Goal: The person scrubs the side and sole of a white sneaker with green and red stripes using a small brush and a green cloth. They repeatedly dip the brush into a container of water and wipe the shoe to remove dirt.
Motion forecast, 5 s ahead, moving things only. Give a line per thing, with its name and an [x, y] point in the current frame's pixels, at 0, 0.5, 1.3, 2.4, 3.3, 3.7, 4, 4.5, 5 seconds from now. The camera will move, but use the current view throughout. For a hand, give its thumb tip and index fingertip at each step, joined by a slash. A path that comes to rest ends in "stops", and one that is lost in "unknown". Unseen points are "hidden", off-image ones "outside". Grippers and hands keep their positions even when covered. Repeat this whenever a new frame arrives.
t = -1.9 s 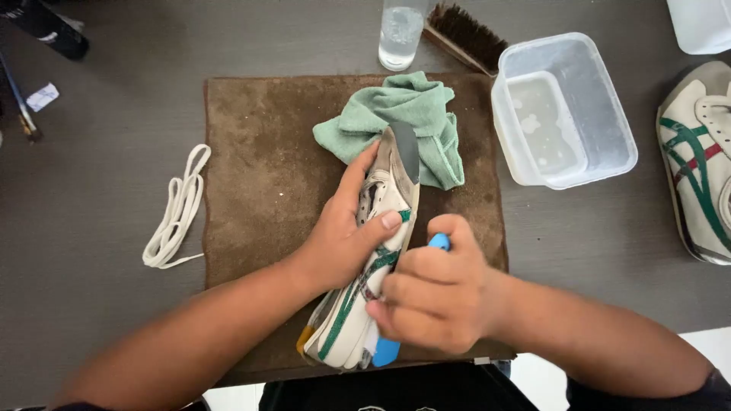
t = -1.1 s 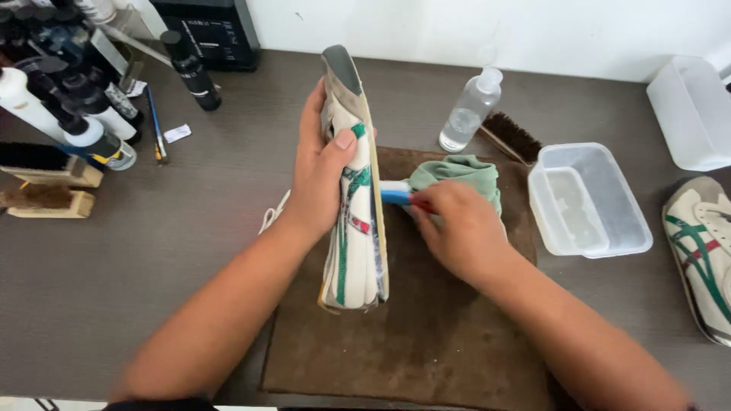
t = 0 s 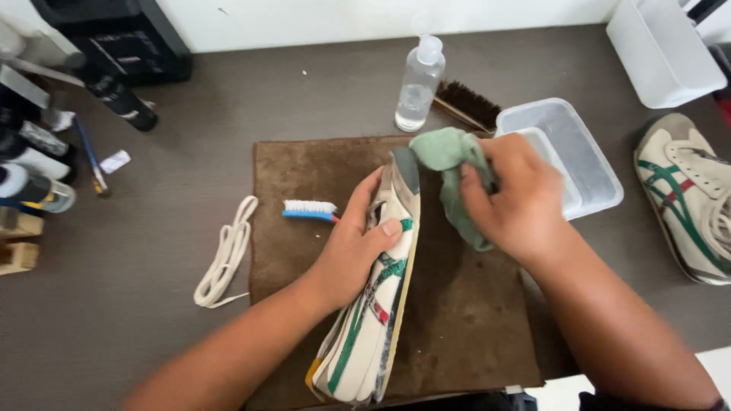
white sneaker with green and red stripes, unlaced: [375, 285] [388, 289] [397, 281] [393, 284] [399, 276] [398, 276] [396, 273] [378, 248] [331, 213]
green cloth: [457, 171] [419, 203] [427, 299] [423, 221] [422, 311] [424, 333] [438, 341] [431, 194] [424, 208]
left hand: [399, 217]/[383, 163] [409, 231]/[381, 181] [408, 234]/[382, 186] [410, 231]/[372, 185] [408, 232]/[365, 184] [411, 232]/[369, 184] [407, 225]/[372, 183] [375, 224]/[354, 156] [301, 211]/[287, 156]
right hand: [466, 169]/[467, 148] [433, 210]/[422, 188] [411, 362]/[409, 333] [446, 236]/[442, 218] [408, 372]/[409, 360] [393, 407]/[403, 401] [474, 372]/[454, 353] [456, 203]/[462, 179] [429, 316]/[429, 238]

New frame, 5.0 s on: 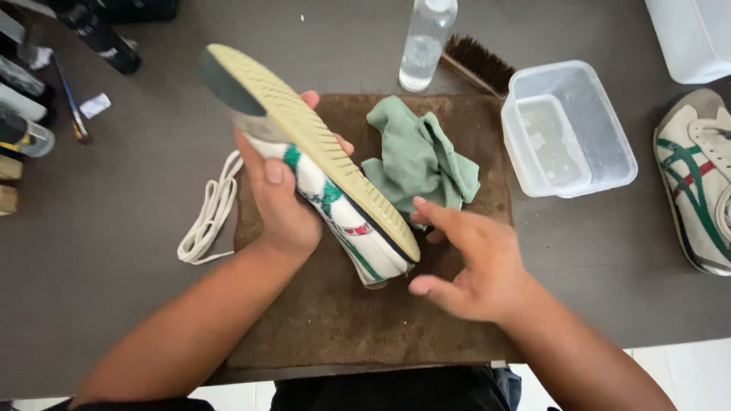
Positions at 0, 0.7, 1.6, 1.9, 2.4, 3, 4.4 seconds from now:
white sneaker with green and red stripes, unlaced: [314, 171] [438, 176] [306, 208] [291, 204] [316, 245] [378, 290] [387, 259]
small blue and red scrub brush: [320, 179] [320, 179] [320, 179] [363, 164] [455, 131] [483, 215] [431, 244]
left hand: [279, 165]/[269, 105] [277, 206]/[320, 117] [237, 180]/[347, 210] [241, 167]/[327, 205] [284, 202]/[360, 237] [403, 290]/[419, 242] [403, 226]/[422, 215]
right hand: [413, 287]/[420, 205] [568, 198]/[567, 144] [404, 111]/[384, 119] [348, 204]/[353, 195] [477, 147]/[455, 144] [456, 226]/[505, 211] [415, 231]/[444, 238]

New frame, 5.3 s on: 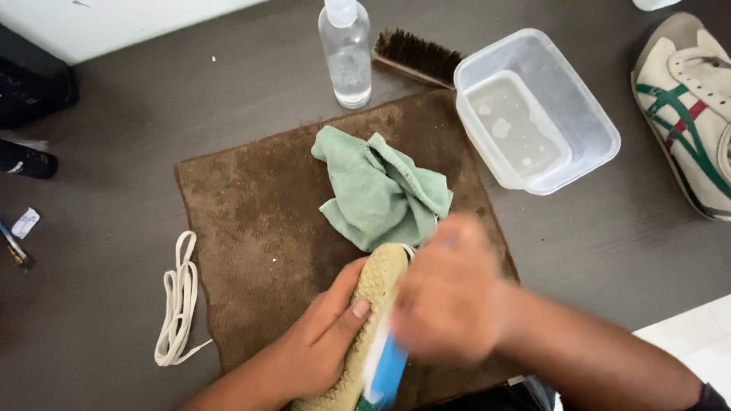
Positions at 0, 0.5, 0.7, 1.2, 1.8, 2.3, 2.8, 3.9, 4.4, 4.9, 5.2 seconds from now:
white sneaker with green and red stripes, unlaced: [363, 337] [375, 342] [369, 337] [366, 341] [375, 338] [379, 338] [367, 333] [371, 334] [369, 340] [370, 335] [371, 333]
small blue and red scrub brush: [392, 354] [426, 296] [400, 353] [385, 386] [433, 262] [426, 285] [380, 382] [430, 263] [434, 253] [409, 295] [420, 271]
right hand: [405, 312]/[417, 322] [433, 254]/[449, 258] [414, 318]/[432, 330] [374, 354]/[404, 352] [435, 226]/[458, 234] [433, 224]/[466, 255] [381, 348]/[390, 352] [437, 229]/[463, 239] [438, 216]/[474, 228] [423, 261]/[426, 251] [425, 241]/[454, 245]

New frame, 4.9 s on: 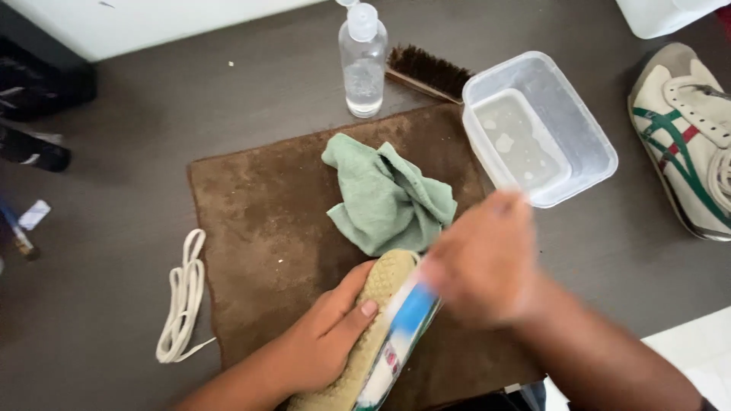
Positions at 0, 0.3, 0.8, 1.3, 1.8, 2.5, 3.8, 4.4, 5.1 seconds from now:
small blue and red scrub brush: [418, 297] [428, 275] [437, 261] [418, 302] [395, 346] [425, 291] [436, 281] [397, 379] [434, 289]
right hand: [431, 266]/[432, 257] [433, 248]/[459, 252] [438, 230]/[469, 239] [431, 263]/[442, 267] [405, 316]/[411, 329] [429, 253]/[453, 266] [441, 234]/[464, 255] [400, 324]/[421, 333] [432, 249]/[460, 266]

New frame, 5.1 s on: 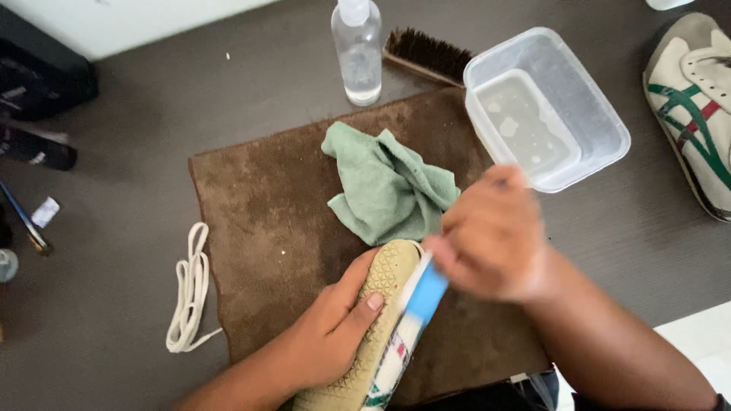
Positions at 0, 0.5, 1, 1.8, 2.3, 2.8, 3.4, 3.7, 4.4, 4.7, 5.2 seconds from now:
white sneaker with green and red stripes, unlaced: [377, 331] [376, 335] [374, 337] [375, 332] [362, 321] [312, 281] [321, 277] [320, 283] [324, 264] [326, 291] [324, 317]
small blue and red scrub brush: [429, 277] [433, 272] [416, 292] [437, 256] [449, 312] [391, 317] [395, 356] stops
green cloth: [388, 185] [388, 185] [388, 185] [388, 185] [388, 185] [388, 185] [388, 185] [378, 189] [276, 326] [279, 329] [308, 257]
left hand: [381, 292]/[395, 251] [380, 291]/[395, 250] [378, 292]/[391, 250] [380, 289]/[398, 248] [357, 274]/[384, 243] [273, 223]/[348, 234] [279, 219]/[349, 232] [287, 226]/[327, 203] [296, 214]/[326, 192] [305, 222]/[331, 199] [325, 245]/[344, 205]
right hand: [427, 237]/[458, 253] [432, 227]/[463, 240] [423, 247]/[436, 253] [441, 221]/[472, 237] [466, 277]/[456, 267] [413, 301]/[403, 289] [390, 267]/[398, 268] [378, 194]/[384, 122] [279, 396]/[244, 376] [283, 356]/[271, 326] [312, 272]/[308, 251]

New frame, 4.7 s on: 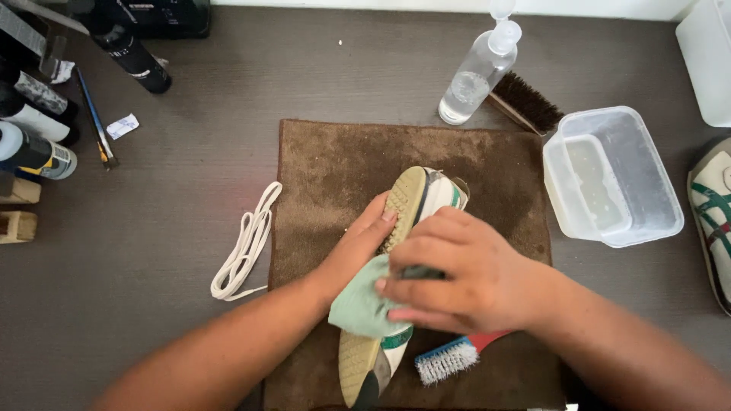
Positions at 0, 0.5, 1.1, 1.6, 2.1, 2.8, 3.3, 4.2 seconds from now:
white sneaker with green and red stripes, unlaced: [392, 280] [387, 302] [380, 305] [393, 308] [388, 304] [394, 300] [371, 309] [388, 300]
green cloth: [375, 297] [421, 239] [417, 243] [494, 204] [453, 224] [507, 221] stops
left hand: [395, 210]/[416, 197] [413, 236]/[429, 206] [415, 229]/[439, 233] [411, 243]/[436, 226] [413, 232]/[438, 216] [413, 235]/[435, 221] [405, 231]/[419, 215] [410, 237]/[438, 224]
right hand: [388, 321]/[382, 290] [431, 252]/[436, 232] [434, 269]/[430, 262] [506, 192]/[510, 186] [437, 254]/[443, 218] [500, 204]/[488, 199] [407, 296]/[410, 296] [486, 182]/[484, 184]

